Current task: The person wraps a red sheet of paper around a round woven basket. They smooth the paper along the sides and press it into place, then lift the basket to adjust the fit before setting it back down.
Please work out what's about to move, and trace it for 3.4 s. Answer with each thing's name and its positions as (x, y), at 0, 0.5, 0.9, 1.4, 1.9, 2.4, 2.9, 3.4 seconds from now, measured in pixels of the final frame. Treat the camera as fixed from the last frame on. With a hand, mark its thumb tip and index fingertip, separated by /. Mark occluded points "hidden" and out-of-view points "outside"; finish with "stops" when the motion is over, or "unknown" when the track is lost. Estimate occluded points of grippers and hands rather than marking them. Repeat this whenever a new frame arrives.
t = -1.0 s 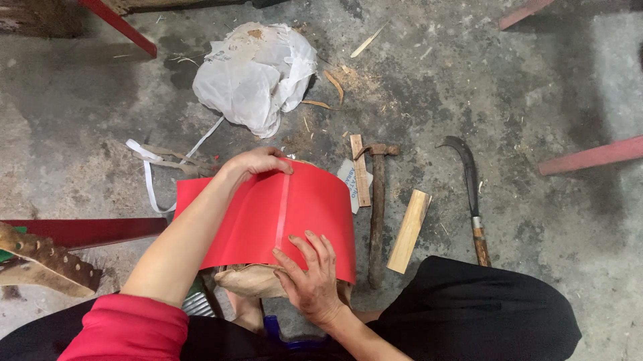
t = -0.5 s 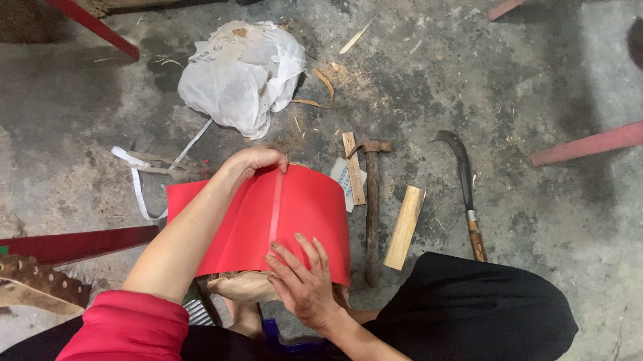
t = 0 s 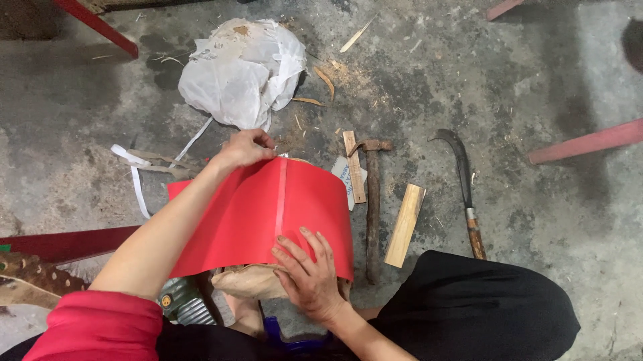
red paper sheet: (267, 215) (263, 206) (253, 208) (242, 210) (254, 215) (266, 223) (270, 228) (278, 228)
round drum-shaped basket with tan hide cover: (275, 239) (275, 239) (276, 243) (273, 242) (274, 243) (278, 247) (289, 246) (295, 246)
left hand: (274, 153)/(272, 146) (243, 209)/(251, 196) (220, 258)/(239, 236) (217, 258)/(229, 243) (231, 272)/(238, 256) (235, 298)/(251, 255) (249, 173)/(253, 166) (260, 180)/(261, 179)
right hand: (275, 266)/(274, 249) (286, 251)/(285, 232) (295, 250)/(295, 230) (297, 250)/(297, 232) (299, 255)/(300, 235) (312, 264)/(310, 246) (316, 271)/(314, 252) (319, 271)/(315, 250)

